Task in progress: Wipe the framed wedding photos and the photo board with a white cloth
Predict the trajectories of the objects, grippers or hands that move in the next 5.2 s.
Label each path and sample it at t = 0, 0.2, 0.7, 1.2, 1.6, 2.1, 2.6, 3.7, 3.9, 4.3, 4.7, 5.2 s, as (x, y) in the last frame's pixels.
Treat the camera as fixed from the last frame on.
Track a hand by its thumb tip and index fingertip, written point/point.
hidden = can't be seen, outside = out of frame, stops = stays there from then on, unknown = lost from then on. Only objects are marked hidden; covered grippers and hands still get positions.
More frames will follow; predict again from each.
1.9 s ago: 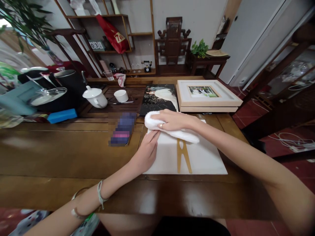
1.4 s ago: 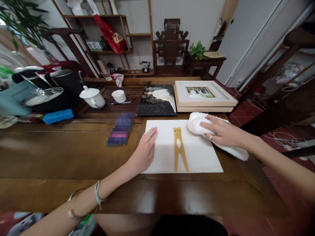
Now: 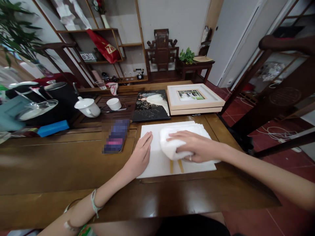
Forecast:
white cloth: (183, 141) (181, 132) (189, 162) (195, 127) (214, 177) (197, 131) (206, 165) (183, 136) (181, 141) (177, 147) (178, 162) (173, 135)
right hand: (185, 157)/(176, 157) (176, 141)/(170, 139) (194, 180)/(183, 183) (191, 136)/(184, 134) (230, 201)/(216, 208) (193, 140)/(187, 140) (218, 188)/(206, 189) (177, 149)/(169, 146) (173, 162)/(164, 158) (169, 166)/(160, 161) (160, 177)/(157, 170) (165, 144)/(161, 145)

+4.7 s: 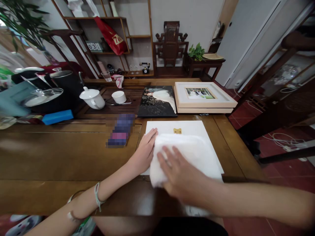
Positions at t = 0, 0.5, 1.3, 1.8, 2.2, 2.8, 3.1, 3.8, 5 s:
white cloth: (185, 163) (181, 134) (209, 130) (166, 127) (200, 130) (206, 130) (220, 168) (208, 140) (205, 171)
right hand: (166, 176)/(162, 169) (173, 142)/(168, 143) (195, 125)/(190, 125) (157, 122)/(158, 125) (188, 122)/(185, 124) (200, 139)/(190, 137) (233, 188)/(214, 196) (206, 159)/(199, 157) (201, 188)/(189, 188)

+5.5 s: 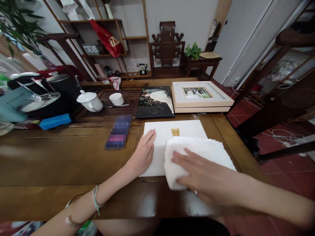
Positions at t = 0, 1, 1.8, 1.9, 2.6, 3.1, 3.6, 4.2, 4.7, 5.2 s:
white cloth: (198, 164) (196, 133) (167, 129) (174, 130) (182, 160) (182, 159) (181, 127) (187, 152) (199, 155) (196, 156)
right hand: (192, 187)/(180, 184) (183, 128)/(177, 124) (157, 125)/(155, 127) (162, 127)/(160, 128) (172, 181)/(160, 179) (168, 180)/(160, 177) (175, 136)/(167, 135) (187, 172)/(173, 171) (192, 177)/(183, 177) (192, 180)/(178, 177)

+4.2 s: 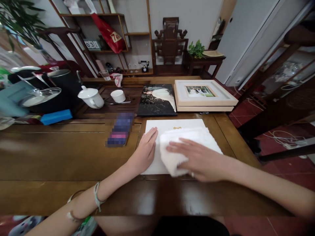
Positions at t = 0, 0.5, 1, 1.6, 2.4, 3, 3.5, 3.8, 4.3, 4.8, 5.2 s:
white cloth: (190, 151) (202, 154) (199, 155) (189, 130) (204, 130) (207, 129) (224, 178) (209, 138) (206, 167) (197, 152) (199, 150)
right hand: (189, 171)/(176, 170) (194, 177)/(185, 176) (195, 179)/(180, 176) (182, 132)/(178, 133) (204, 143)/(194, 142) (208, 140)/(199, 141) (243, 198)/(221, 202) (207, 145)/(199, 147) (213, 187)/(194, 191) (194, 173)/(179, 171) (201, 162)/(193, 166)

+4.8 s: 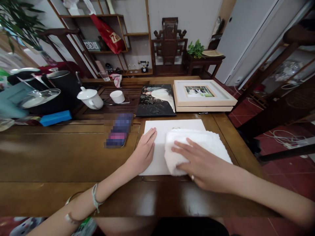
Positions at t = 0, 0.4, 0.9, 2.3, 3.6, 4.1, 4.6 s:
white cloth: (196, 152) (197, 150) (196, 131) (185, 166) (194, 171) (187, 129) (191, 166)
right hand: (192, 174)/(178, 172) (200, 162)/(191, 167) (188, 127)/(185, 127) (171, 185)/(164, 182) (176, 190)/(171, 184) (183, 138)/(173, 138) (188, 193)/(175, 190)

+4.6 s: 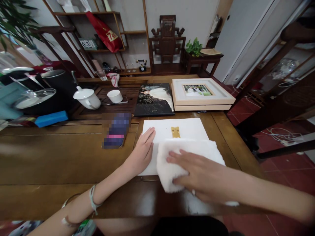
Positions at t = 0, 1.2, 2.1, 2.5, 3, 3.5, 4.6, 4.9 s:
white cloth: (190, 165) (210, 157) (214, 168) (201, 128) (218, 172) (201, 127) (201, 133) (204, 159)
right hand: (187, 192)/(174, 190) (214, 174)/(202, 176) (221, 194)/(216, 198) (194, 141)/(192, 140) (227, 192)/(218, 197) (196, 137)/(198, 138) (192, 144)/(190, 143) (196, 182)/(191, 181)

